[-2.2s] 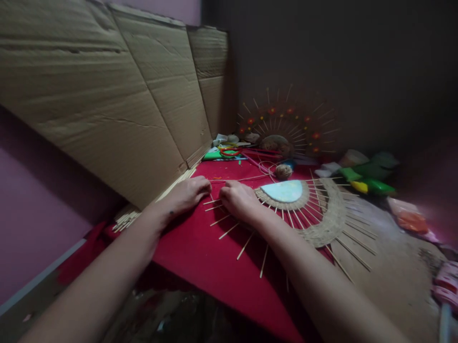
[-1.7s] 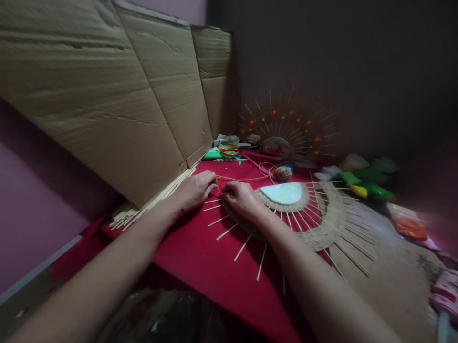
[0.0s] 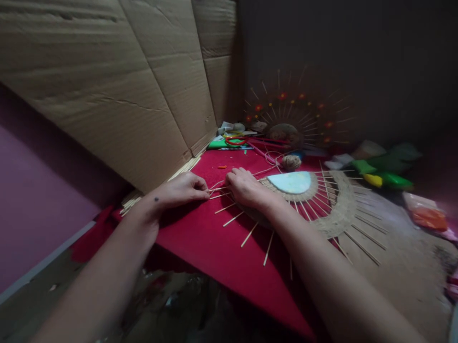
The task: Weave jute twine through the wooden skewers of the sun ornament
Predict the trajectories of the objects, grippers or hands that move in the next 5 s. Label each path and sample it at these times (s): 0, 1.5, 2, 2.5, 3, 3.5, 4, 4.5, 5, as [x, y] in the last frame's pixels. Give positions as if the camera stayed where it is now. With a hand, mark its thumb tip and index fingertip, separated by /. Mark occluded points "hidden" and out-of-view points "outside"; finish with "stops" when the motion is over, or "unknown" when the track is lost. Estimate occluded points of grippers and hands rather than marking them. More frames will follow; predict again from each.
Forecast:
left hand: [211, 197]/[206, 201] [238, 183]/[237, 187] [231, 175]/[230, 175] [226, 189]/[224, 193] [227, 189]/[226, 191] [232, 193]/[233, 192] [242, 210]/[241, 214] stops
right hand: [230, 185]/[228, 187] [236, 184]/[225, 188] [231, 191]/[230, 194] [232, 188]/[234, 191] [237, 200]/[234, 203] [242, 214]/[239, 218] [273, 171]/[273, 174] [326, 149]/[328, 139] [255, 214]/[250, 217]

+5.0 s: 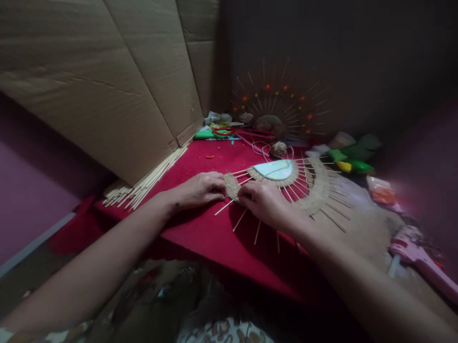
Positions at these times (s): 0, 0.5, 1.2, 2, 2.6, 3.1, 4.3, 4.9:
left hand: [227, 197]/[230, 199] [220, 190]/[222, 189] [215, 198]/[216, 197] [217, 198]/[220, 198] [217, 195]/[221, 194] [249, 214]/[248, 218] [247, 216]/[243, 214] [245, 214]/[241, 213]
right hand: [241, 199]/[236, 202] [237, 209]/[235, 212] [236, 212]/[232, 217] [235, 217]/[235, 224] [262, 216]/[262, 223] [268, 221]/[262, 225] [275, 249]/[272, 257] [277, 250]/[277, 259]

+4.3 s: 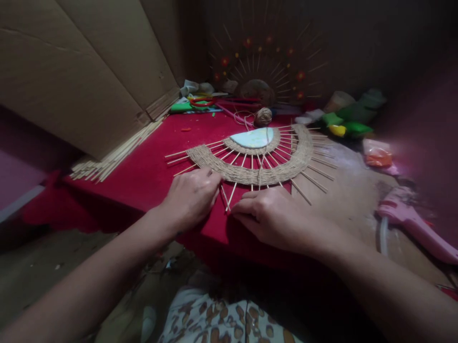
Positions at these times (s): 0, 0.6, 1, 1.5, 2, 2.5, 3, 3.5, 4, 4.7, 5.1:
ball of jute twine: [263, 117] [263, 117] [263, 117] [263, 117] [263, 117] [263, 117] [263, 117] [263, 117] [272, 120] [278, 120] [278, 120]
left hand: [217, 185]/[217, 185] [214, 183]/[214, 184] [209, 183]/[213, 180] [234, 184]/[236, 184] [242, 184]/[237, 189] [252, 195]/[250, 200] [251, 195]/[250, 202] [241, 208]/[241, 214] [236, 203]/[243, 210] [250, 185]/[248, 190] [271, 186]/[268, 181]
right hand: [241, 214]/[238, 222] [242, 214]/[244, 224] [259, 181]/[256, 185] [257, 186]/[251, 189] [280, 194]/[274, 201] [279, 206]/[276, 215] [280, 216]/[272, 224] [279, 222]/[268, 229] [282, 215]/[277, 222] [286, 189]/[283, 193] [286, 190]/[281, 194]

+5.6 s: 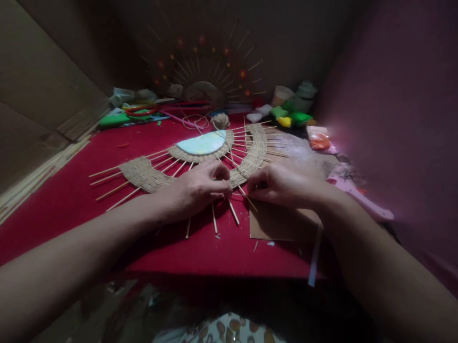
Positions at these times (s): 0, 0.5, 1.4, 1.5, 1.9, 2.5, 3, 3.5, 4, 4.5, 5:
ball of jute twine: [220, 122] [220, 122] [215, 123] [216, 123] [216, 123] [216, 123] [216, 123] [216, 123] [216, 123] [216, 123] [251, 119]
left hand: [226, 193]/[226, 198] [228, 199]/[232, 199] [220, 196]/[229, 197] [221, 196]/[226, 197] [217, 195]/[218, 202] [215, 184]/[216, 188] [227, 180]/[225, 180] [228, 181]/[225, 180] [228, 177]/[224, 180] [226, 186]/[232, 174] [222, 179]/[226, 169]
right hand: [257, 194]/[253, 200] [257, 194]/[255, 198] [269, 199]/[272, 207] [268, 183]/[269, 192] [254, 173]/[249, 172] [246, 181]/[239, 179] [253, 180]/[248, 182] [265, 192]/[261, 199] [265, 191]/[262, 198] [266, 190]/[263, 193] [277, 205]/[275, 213]

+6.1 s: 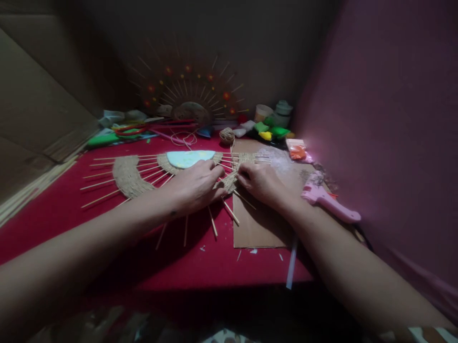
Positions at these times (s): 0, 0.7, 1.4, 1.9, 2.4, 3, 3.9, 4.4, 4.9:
left hand: [225, 191]/[219, 181] [221, 198]/[220, 186] [215, 196]/[218, 185] [216, 199]/[220, 186] [217, 204]/[220, 188] [216, 199]/[217, 190] [228, 204]/[228, 207] [225, 199]/[225, 202] [224, 198]/[222, 204]
right hand: [239, 174]/[239, 179] [250, 194]/[246, 201] [269, 210]/[273, 219] [255, 167]/[258, 174] [249, 173]/[251, 179] [243, 179]/[242, 185] [266, 205]/[263, 211] [271, 200]/[266, 206] [268, 178]/[265, 182]

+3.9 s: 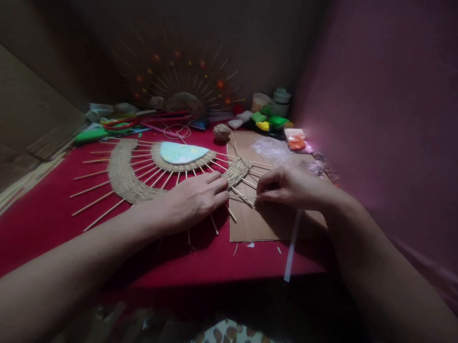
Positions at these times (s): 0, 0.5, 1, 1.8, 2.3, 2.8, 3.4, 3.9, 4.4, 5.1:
half-sun ornament of skewers and jute with white center: [177, 170] [177, 169] [176, 168] [175, 169] [165, 171] [166, 173] [164, 171] stops
left hand: [224, 198]/[224, 201] [220, 193]/[221, 196] [218, 192]/[217, 198] [209, 181]/[209, 177] [212, 181]/[215, 175] [228, 196]/[225, 203] [223, 192]/[221, 195] [220, 188]/[220, 193] [219, 193]/[220, 199] [229, 183]/[232, 172]
right hand: [263, 197]/[260, 203] [269, 193]/[264, 199] [265, 170]/[263, 174] [248, 169]/[245, 172] [237, 177]/[235, 184] [244, 183]/[240, 187] [257, 182]/[253, 185] [263, 187]/[264, 190] [252, 164]/[249, 167] [240, 167]/[240, 174]

